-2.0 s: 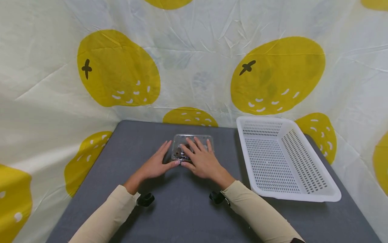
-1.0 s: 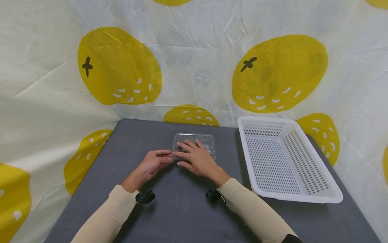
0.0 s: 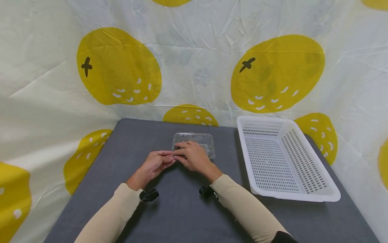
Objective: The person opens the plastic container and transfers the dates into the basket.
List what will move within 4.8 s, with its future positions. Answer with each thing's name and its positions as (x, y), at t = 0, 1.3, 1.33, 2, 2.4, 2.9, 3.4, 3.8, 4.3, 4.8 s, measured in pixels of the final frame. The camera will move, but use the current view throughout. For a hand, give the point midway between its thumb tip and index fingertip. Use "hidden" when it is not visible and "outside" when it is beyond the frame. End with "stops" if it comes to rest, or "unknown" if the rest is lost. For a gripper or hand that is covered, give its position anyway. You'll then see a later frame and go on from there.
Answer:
right hand: (177, 157) (176, 156) (176, 156) (178, 155) (179, 155) (180, 153) (181, 153) (179, 153) (179, 149) (182, 150)

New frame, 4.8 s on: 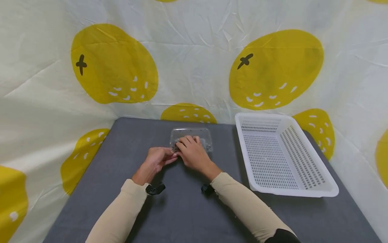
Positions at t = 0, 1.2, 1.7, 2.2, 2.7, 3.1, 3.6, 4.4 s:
left hand: (177, 152) (173, 152) (172, 153) (172, 155) (171, 157) (171, 157) (173, 159) (174, 160)
right hand: (180, 149) (201, 144) (203, 129) (210, 120) (212, 124) (214, 126) (213, 129) (212, 136)

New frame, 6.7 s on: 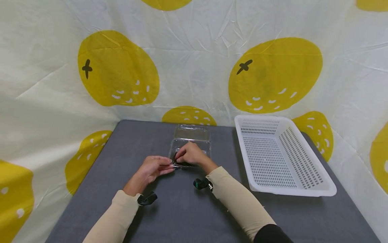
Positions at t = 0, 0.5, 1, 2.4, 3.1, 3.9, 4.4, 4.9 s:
dark brown date: (177, 163) (177, 163) (175, 162) (188, 144) (206, 134) (224, 130) (230, 128) (235, 128)
right hand: (179, 161) (178, 163) (178, 164) (192, 144) (211, 133) (228, 130) (235, 127) (240, 127)

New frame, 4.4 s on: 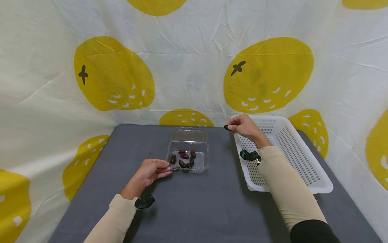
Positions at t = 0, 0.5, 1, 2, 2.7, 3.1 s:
dark brown date: (227, 128) (232, 127) (235, 127) (241, 130) (240, 132) (240, 135)
right hand: (231, 127) (237, 127) (241, 127) (247, 130) (246, 133) (246, 135)

